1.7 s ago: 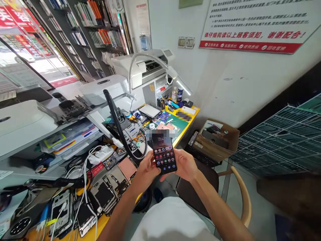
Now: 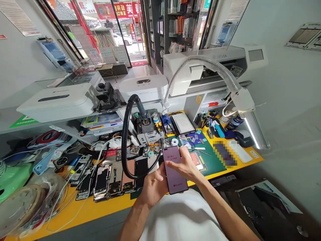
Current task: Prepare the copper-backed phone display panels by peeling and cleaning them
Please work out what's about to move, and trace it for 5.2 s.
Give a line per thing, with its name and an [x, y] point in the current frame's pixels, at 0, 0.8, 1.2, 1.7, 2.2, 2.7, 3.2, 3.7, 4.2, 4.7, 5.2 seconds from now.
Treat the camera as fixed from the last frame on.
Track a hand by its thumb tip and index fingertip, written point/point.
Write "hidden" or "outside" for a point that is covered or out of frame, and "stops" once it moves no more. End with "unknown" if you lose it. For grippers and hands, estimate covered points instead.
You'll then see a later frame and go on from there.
black smartphone with lit screen: [175, 169] [170, 170] [167, 166] [165, 165] [165, 164] [165, 165] [165, 166] [166, 168] [166, 169] [161, 164] [159, 163]
left hand: [163, 177]/[174, 158] [157, 184]/[170, 160] [155, 180]/[168, 157] [157, 178]/[167, 157] [159, 176]/[167, 156] [159, 177]/[166, 157] [160, 178]/[166, 158] [160, 182]/[167, 159] [159, 186]/[166, 159] [160, 188]/[163, 155] [162, 185]/[159, 157]
right hand: [168, 161]/[172, 154] [176, 145]/[179, 157] [179, 146]/[178, 154] [174, 149]/[171, 144] [174, 148]/[172, 145] [173, 149]/[172, 145] [172, 149]/[172, 146] [174, 146]/[173, 147] [174, 148]/[173, 147] [174, 155]/[169, 143] [169, 157]/[165, 143]

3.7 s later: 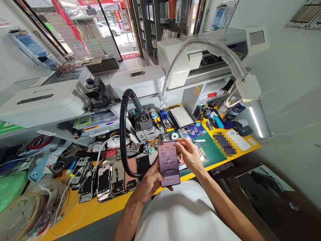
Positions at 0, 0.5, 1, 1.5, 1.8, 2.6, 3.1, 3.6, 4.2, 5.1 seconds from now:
black smartphone with lit screen: [169, 164] [169, 165] [164, 161] [161, 160] [161, 160] [160, 160] [158, 162] [155, 164] [151, 167] [147, 165]
left hand: [165, 179]/[170, 155] [164, 183]/[169, 155] [166, 186]/[165, 152] [166, 182]/[161, 154] [167, 183]/[160, 153] [162, 186]/[159, 152] [160, 192]/[156, 152] [160, 196]/[153, 154] [156, 200]/[151, 159] [149, 196]/[142, 155]
right hand: [176, 142]/[175, 143] [176, 144]/[174, 143] [177, 150]/[170, 138] [171, 153]/[166, 139] [171, 153]/[165, 137] [170, 162]/[162, 148] [164, 156]/[159, 153] [159, 154]/[155, 155] [159, 166]/[148, 158] [159, 170]/[147, 161]

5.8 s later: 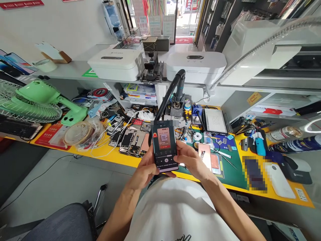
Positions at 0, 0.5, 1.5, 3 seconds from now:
black smartphone with lit screen: [165, 146] [168, 150] [171, 148] [129, 155]
left hand: [159, 174]/[163, 138] [165, 178]/[168, 143] [165, 175]/[172, 142] [127, 179]/[129, 148]
right hand: [174, 159]/[165, 146] [177, 141]/[170, 139] [177, 149]/[171, 143] [171, 152]/[165, 147]

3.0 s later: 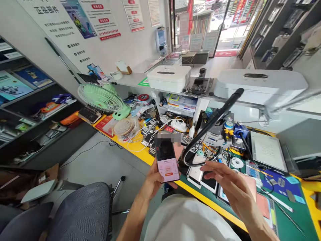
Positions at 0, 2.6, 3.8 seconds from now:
black smartphone with lit screen: [167, 159] [138, 142] [137, 139]
left hand: [164, 182]/[166, 152] [140, 144]/[139, 142] [146, 141]/[145, 138]
right hand: [217, 172]/[207, 164] [163, 166]/[159, 164] [166, 168]/[163, 165]

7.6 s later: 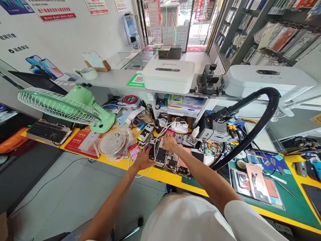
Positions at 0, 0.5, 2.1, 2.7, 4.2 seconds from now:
left hand: [153, 157]/[152, 148] [150, 150]/[148, 146] [151, 155]/[150, 148] [152, 154]/[150, 147] [157, 160]/[156, 152]
right hand: [162, 144]/[163, 140] [159, 144]/[159, 141] [157, 148]/[157, 143] unknown

